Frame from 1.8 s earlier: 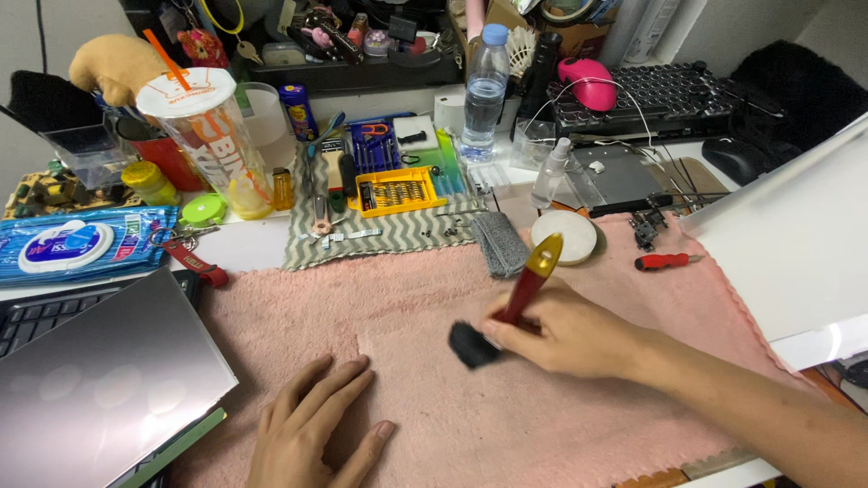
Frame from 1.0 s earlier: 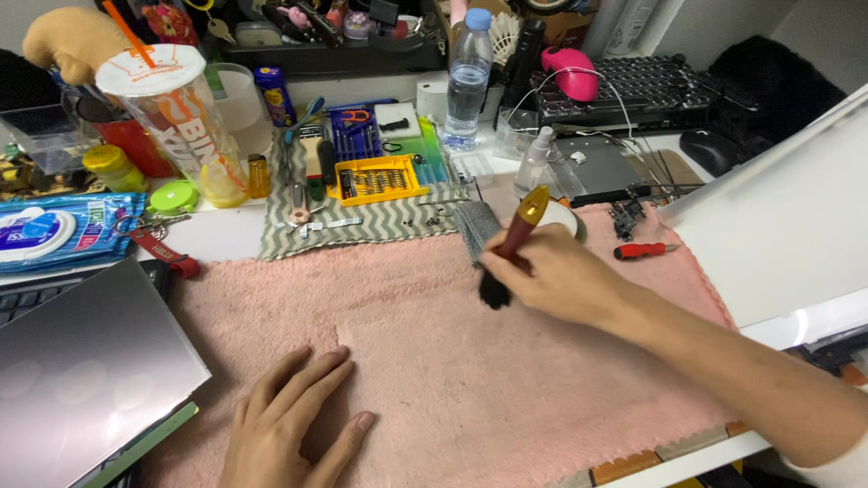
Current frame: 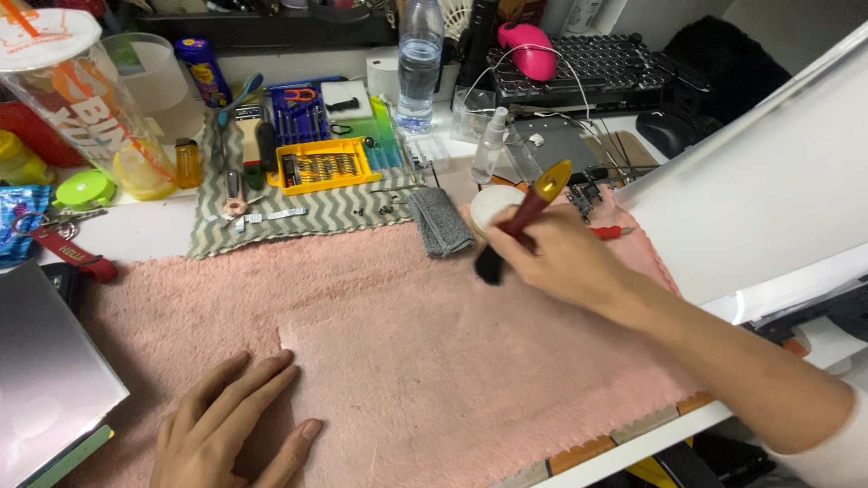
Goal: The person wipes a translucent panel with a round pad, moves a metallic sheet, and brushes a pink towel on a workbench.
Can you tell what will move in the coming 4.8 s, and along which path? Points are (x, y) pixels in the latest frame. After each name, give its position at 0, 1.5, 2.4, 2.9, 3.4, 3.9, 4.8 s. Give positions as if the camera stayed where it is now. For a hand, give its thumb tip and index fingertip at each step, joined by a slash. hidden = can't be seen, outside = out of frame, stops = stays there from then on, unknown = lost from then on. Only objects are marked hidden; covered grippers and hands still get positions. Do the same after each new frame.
paintbrush with red and yellow handle: (519, 225) (544, 312) (589, 319) (605, 330) (622, 323) (600, 283) (576, 231)
left hand: (314, 428)/(294, 364) (314, 438)/(301, 376) (312, 445)/(294, 377) (309, 437)/(292, 374) (307, 433)/(288, 372) (305, 430)/(289, 373) (264, 417)/(283, 370)
right hand: (488, 239)/(501, 264) (512, 333)/(509, 338) (555, 349)/(557, 365) (572, 346)/(564, 346) (583, 343)/(577, 342) (557, 303)/(547, 306) (544, 244)/(555, 266)

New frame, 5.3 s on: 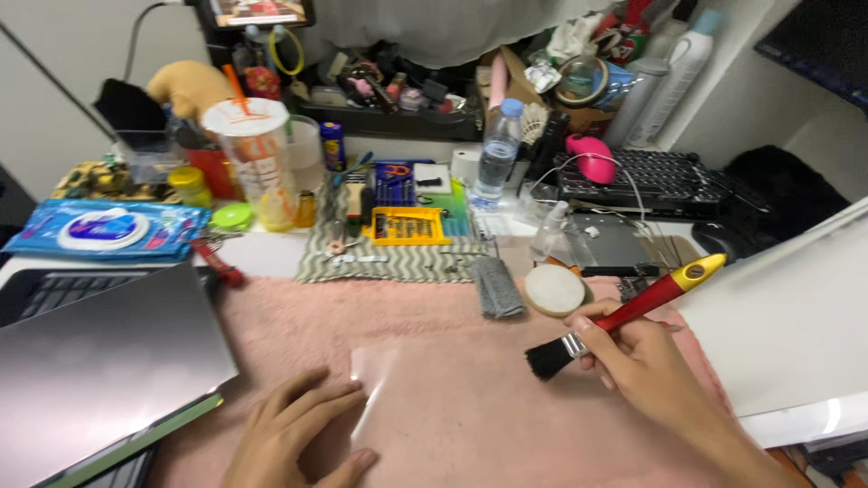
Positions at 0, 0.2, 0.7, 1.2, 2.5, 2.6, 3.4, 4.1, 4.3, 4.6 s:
paintbrush with red and yellow handle: (624, 316) (574, 312) (433, 333) (645, 306) (673, 326) (676, 319) (583, 361) (412, 416) (494, 406) (696, 370)
left hand: (371, 458)/(364, 393) (379, 459)/(370, 406) (379, 473)/(371, 422) (373, 476)/(372, 419) (360, 460)/(348, 369) (361, 460)/(349, 369) (361, 464)/(352, 369) (342, 430)/(362, 395) (339, 431)/(357, 393) (352, 438)/(360, 397)
right hand: (578, 322)/(564, 334) (520, 320)/(511, 328) (406, 341)/(407, 355) (615, 311)/(613, 316) (640, 338)/(635, 355) (628, 328)/(620, 334) (545, 373)/(543, 395) (395, 425)/(385, 426) (473, 409)/(480, 440) (654, 379)/(643, 389)

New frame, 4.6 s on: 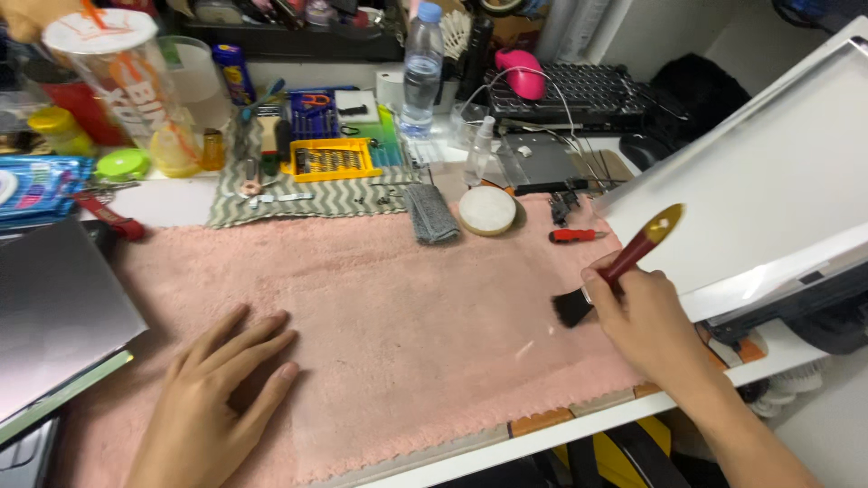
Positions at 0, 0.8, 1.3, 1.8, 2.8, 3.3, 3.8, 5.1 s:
paintbrush with red and yellow handle: (617, 268) (570, 323) (710, 271) (683, 272) (600, 270) hidden hidden (596, 269)
round white plastic case: (487, 210) (487, 210) (487, 210) (487, 210) (487, 210) (487, 210) (478, 203) (520, 213)
left hand: (293, 375)/(298, 336) (301, 384)/(298, 338) (272, 352)/(253, 312) (292, 360)/(296, 321) (253, 372)/(259, 323) (274, 372)/(274, 326) (265, 357)/(257, 322) (284, 350)/(274, 326)
right hand: (581, 281)/(573, 293) (542, 333)/(536, 335) (633, 273)/(622, 307) (614, 275)/(603, 289) (588, 275)/(581, 261) (536, 238)/(525, 205) (488, 240)/(483, 174) (421, 281)/(444, 267)

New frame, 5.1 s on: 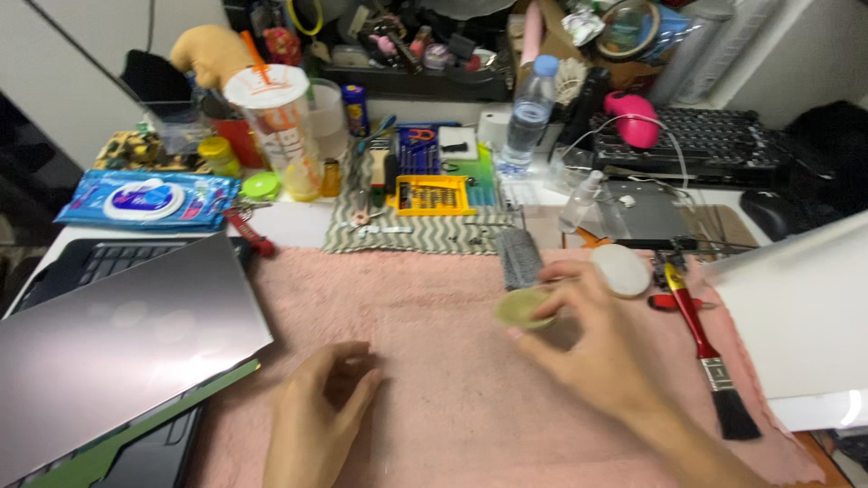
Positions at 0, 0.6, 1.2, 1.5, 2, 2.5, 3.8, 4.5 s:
round olive-green pad: (526, 308) (395, 323) (445, 329) (543, 331) (587, 329) (407, 363) (609, 396) (408, 452)
left hand: (379, 375)/(371, 350) (396, 377)/(366, 307) (397, 389)/(359, 298) (387, 395)/(349, 297) (401, 396)/(354, 300) (416, 441)/(358, 303) (389, 364)/(377, 318) (393, 356)/(396, 336)
right hand: (515, 333)/(539, 324) (385, 353)/(377, 323) (441, 351)/(421, 335) (540, 351)/(515, 332) (575, 347)/(563, 319) (398, 386)/(381, 366) (592, 429)/(582, 406) outside/(397, 467)

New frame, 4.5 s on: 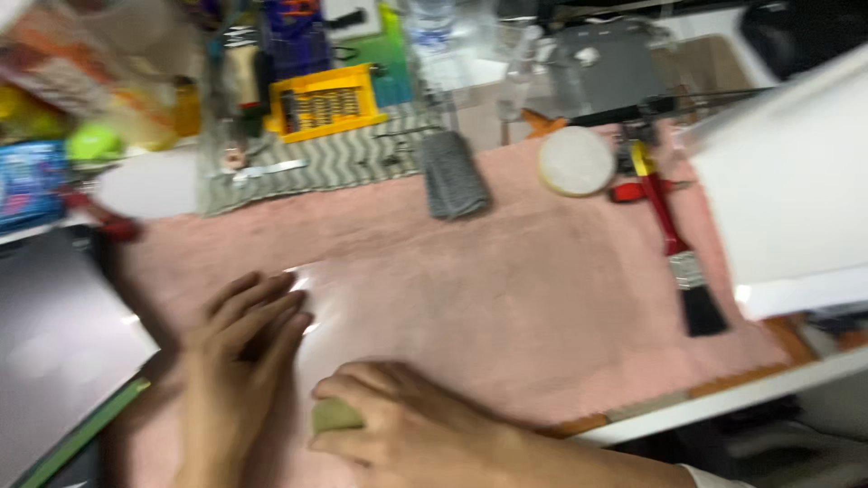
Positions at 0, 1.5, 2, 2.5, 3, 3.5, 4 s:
round olive-green pad: (339, 420) (343, 386) (378, 403) (417, 396) (468, 383) (444, 321) (479, 374)
left hand: (307, 320)/(306, 296) (298, 320)/(303, 282) (307, 320)/(317, 280) (345, 333)/(330, 276) (396, 326)/(387, 272) (389, 322)/(391, 266) (390, 321)/(390, 267)
right hand: (349, 459)/(327, 441) (341, 410)/(310, 375) (380, 425)/(356, 409) (404, 416)/(386, 397) (459, 401)/(440, 381) (428, 352)/(415, 323) (463, 401)/(451, 386)

